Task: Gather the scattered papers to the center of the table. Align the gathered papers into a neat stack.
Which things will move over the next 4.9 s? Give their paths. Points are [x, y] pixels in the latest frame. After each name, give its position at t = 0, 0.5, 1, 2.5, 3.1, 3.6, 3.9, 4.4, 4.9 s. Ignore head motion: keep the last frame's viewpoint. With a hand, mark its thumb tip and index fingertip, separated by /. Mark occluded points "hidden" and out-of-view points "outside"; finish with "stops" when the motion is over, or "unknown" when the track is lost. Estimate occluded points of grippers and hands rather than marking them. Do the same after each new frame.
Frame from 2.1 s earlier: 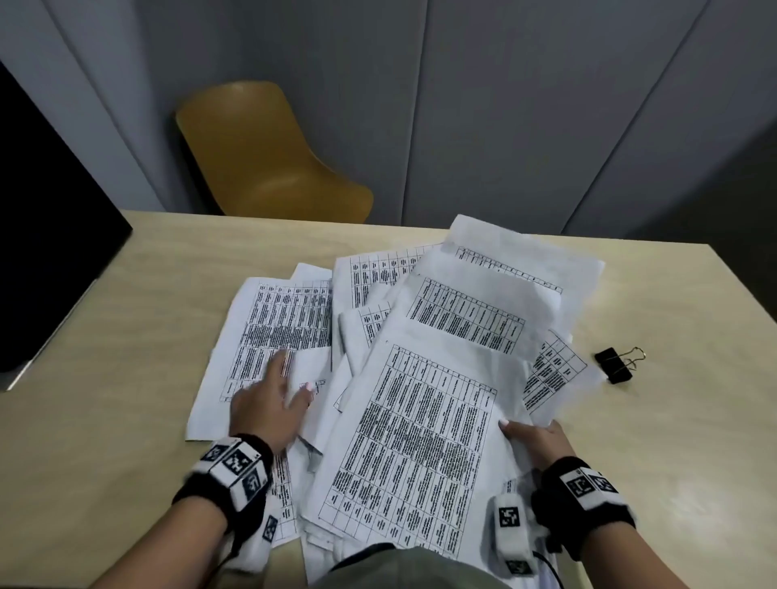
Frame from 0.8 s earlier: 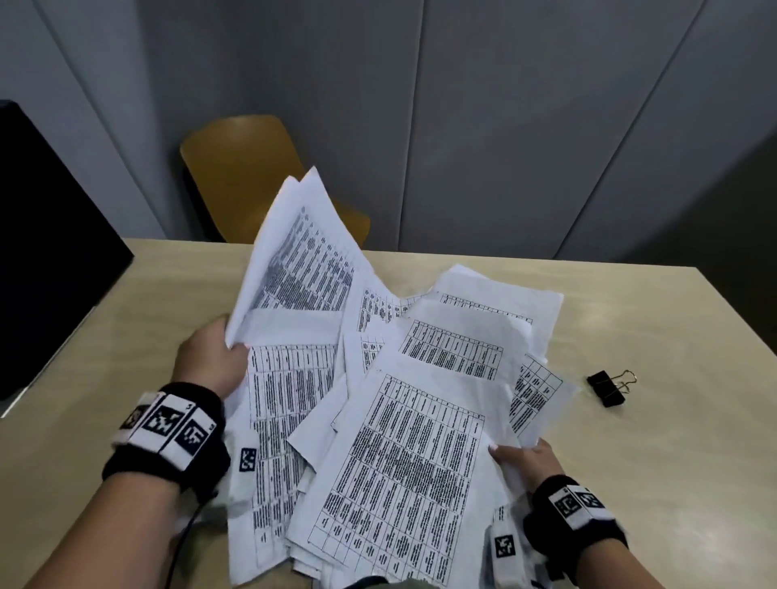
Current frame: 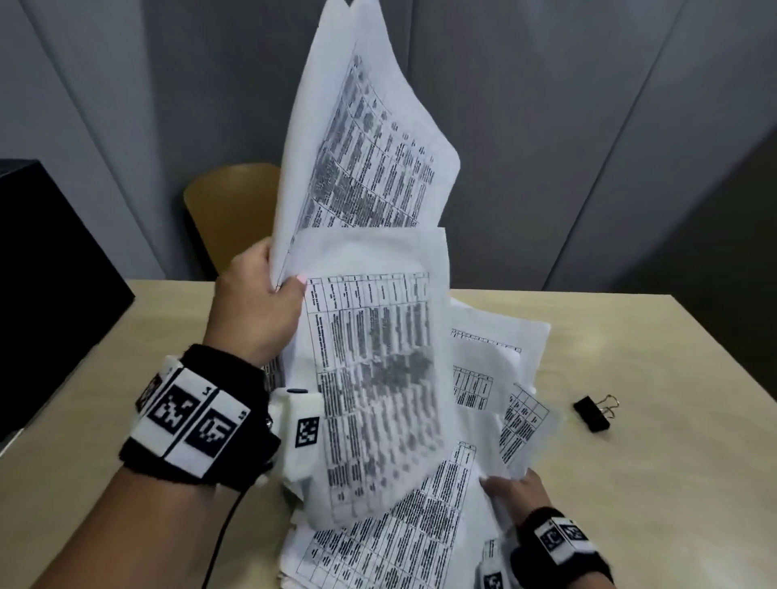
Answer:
stack of printed papers: [388, 395] [401, 448] [412, 446] [358, 426] [386, 460] [407, 409] [415, 268] [414, 333] [412, 339]
left hand: [299, 271]/[306, 250] [313, 420]/[304, 399] [345, 428]/[310, 415] [287, 449]/[293, 440] [315, 458]/[304, 427] [340, 436]/[330, 422] [339, 368]/[326, 358] [341, 376]/[331, 353] [338, 393]/[327, 372]
right hand: [474, 486]/[494, 488] [475, 475]/[482, 479] [472, 481]/[496, 481] [462, 402]/[437, 447] [438, 489]/[459, 477] [477, 456]/[478, 452] [488, 373]/[488, 356] [481, 387]/[488, 355] [485, 387]/[494, 362]

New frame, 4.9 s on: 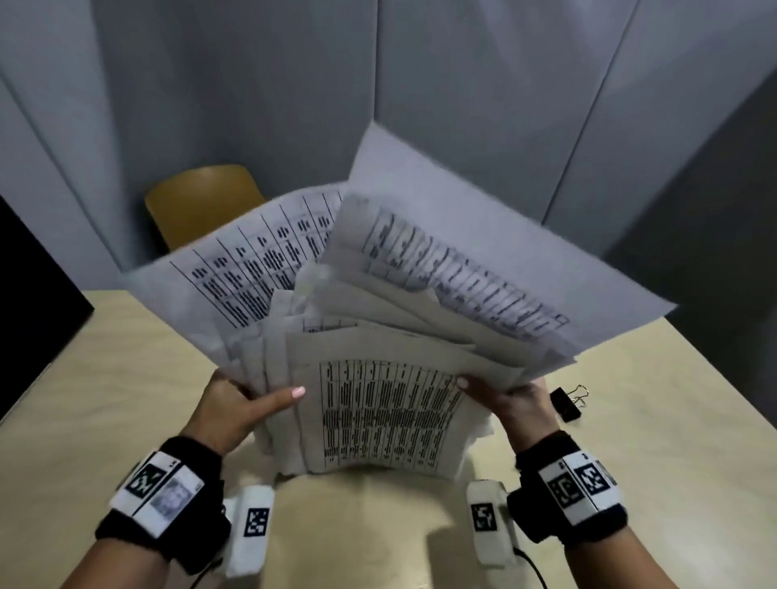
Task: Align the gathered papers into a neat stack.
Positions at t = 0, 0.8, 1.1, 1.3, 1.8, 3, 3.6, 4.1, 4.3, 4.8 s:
stack of printed papers: [386, 340] [383, 338] [381, 347] [382, 347] [373, 349] [384, 346] [382, 361] [376, 354] [377, 360] [373, 363]
left hand: [311, 399]/[301, 379] [309, 374]/[305, 350] [312, 392]/[303, 350] [312, 398]/[308, 353] [301, 377]/[300, 361] [335, 355]/[306, 326] [328, 375]/[277, 302] [318, 346]/[315, 329] [332, 344]/[299, 299] [327, 334]/[325, 284]
right hand: [459, 385]/[468, 359] [504, 348]/[510, 348] [498, 320]/[496, 302] [500, 309]/[501, 290] [444, 415]/[489, 317] [436, 369]/[439, 350] [434, 371]/[464, 326] [434, 358]/[438, 341] [439, 345]/[468, 317] [429, 336]/[434, 294]

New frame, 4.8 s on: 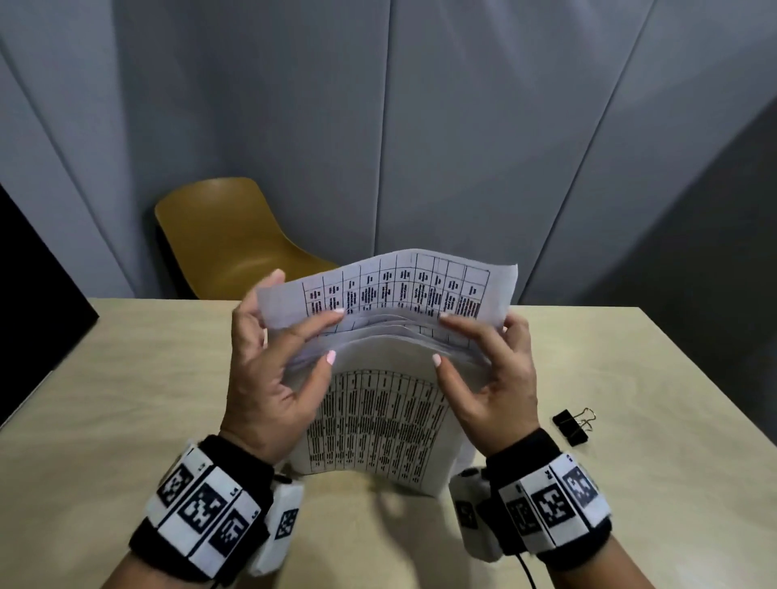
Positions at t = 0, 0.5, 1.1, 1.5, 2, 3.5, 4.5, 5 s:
stack of printed papers: [380, 383] [379, 405] [386, 394] [395, 406] [395, 415] [393, 403] [395, 409] [392, 410]
left hand: [335, 352]/[334, 301] [324, 364]/[317, 318] [335, 383]/[328, 366] [349, 380]/[329, 340] [298, 339]/[306, 341] [347, 373]/[343, 364] [330, 371]/[337, 315] [352, 393]/[339, 371]
right hand: [438, 356]/[443, 313] [437, 363]/[456, 304] [443, 398]/[449, 372] [445, 389]/[456, 349] [508, 336]/[476, 361] [446, 391]/[450, 375] [466, 381]/[463, 328] [438, 404]/[438, 391]

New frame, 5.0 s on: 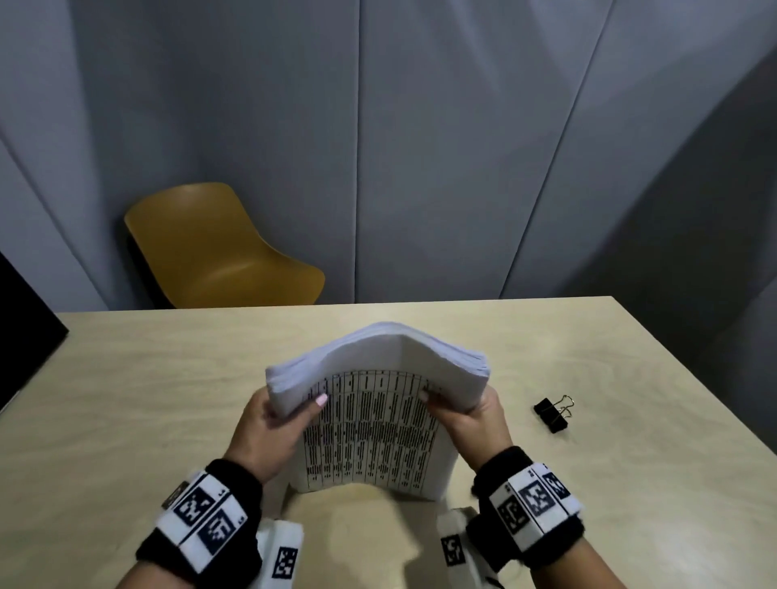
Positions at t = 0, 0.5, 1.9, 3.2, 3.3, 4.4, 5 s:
left hand: [334, 393]/[319, 373] [329, 403]/[331, 393] [296, 413]/[288, 381] [266, 364]/[276, 393] [266, 365]/[275, 386] [296, 405]/[297, 400] [300, 439]/[293, 427]
right hand: [419, 399]/[418, 386] [423, 406]/[425, 400] [451, 416]/[462, 393] [471, 372]/[476, 373] [470, 372]/[472, 377] [438, 408]/[444, 393] [430, 457]/[429, 441]

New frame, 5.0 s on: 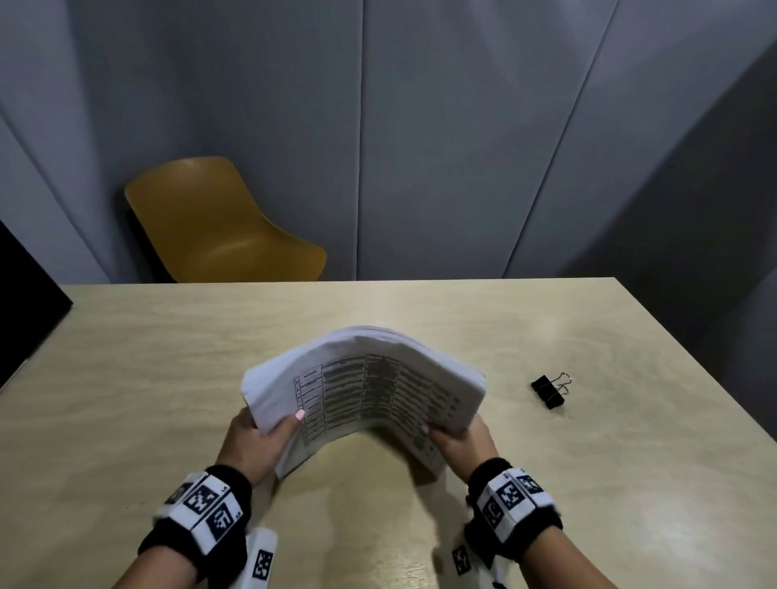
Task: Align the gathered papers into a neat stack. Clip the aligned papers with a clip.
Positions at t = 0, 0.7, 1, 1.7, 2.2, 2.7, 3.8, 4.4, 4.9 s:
stack of printed papers: [367, 386] [378, 317] [368, 363] [373, 371] [374, 367] [382, 374] [373, 482] stops
black binder clip: [548, 391] [548, 391] [548, 391] [548, 391] [548, 391] [548, 391] [548, 391] [514, 402] [406, 447]
left hand: [301, 408]/[295, 397] [298, 389]/[311, 382] [301, 366]/[291, 322] [302, 342]/[282, 302] [292, 332]/[275, 277] [339, 363]/[332, 353] [332, 475]/[320, 457] [335, 466]/[321, 454] [333, 470]/[326, 456]
right hand: [428, 428]/[427, 413] [435, 345]/[442, 338] [430, 364]/[427, 366] [453, 336]/[492, 283] [446, 335]/[488, 273] [430, 366]/[431, 351] [469, 433]/[469, 415] [523, 400]/[524, 398] [410, 435]/[418, 431]

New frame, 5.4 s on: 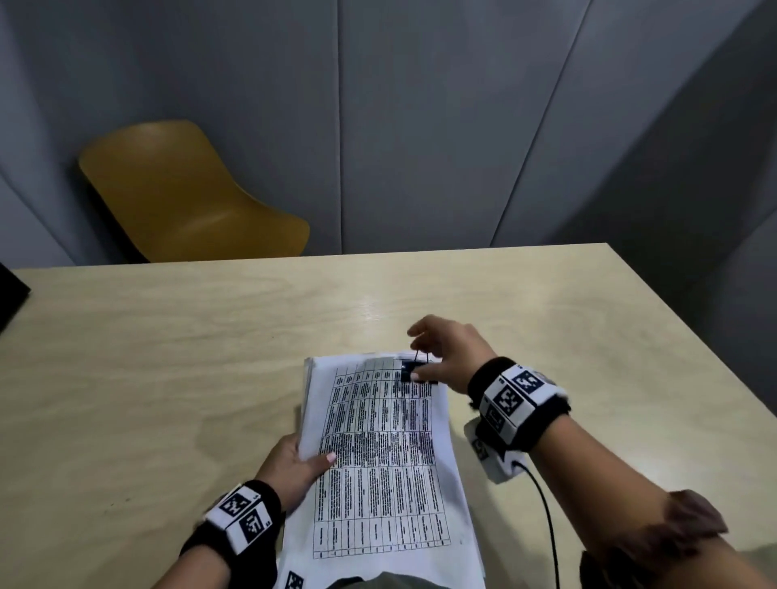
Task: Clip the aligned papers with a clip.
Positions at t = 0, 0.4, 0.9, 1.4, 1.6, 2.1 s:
stack of printed papers: [376, 468] [389, 461] [391, 461] [389, 462] [388, 462] [368, 454]
black binder clip: [415, 370] [411, 346] [401, 363] [403, 362] [406, 364] [369, 347]
left hand: [337, 454]/[333, 451] [349, 453]/[342, 443] [359, 457]/[343, 436] [360, 451]/[350, 434] [365, 451]/[356, 433] [331, 442]/[326, 426]
right hand: [410, 379]/[409, 340] [411, 342]/[416, 334] [393, 359]/[392, 340] [398, 329]/[401, 353] [391, 407]/[397, 367] [417, 396]/[442, 360]

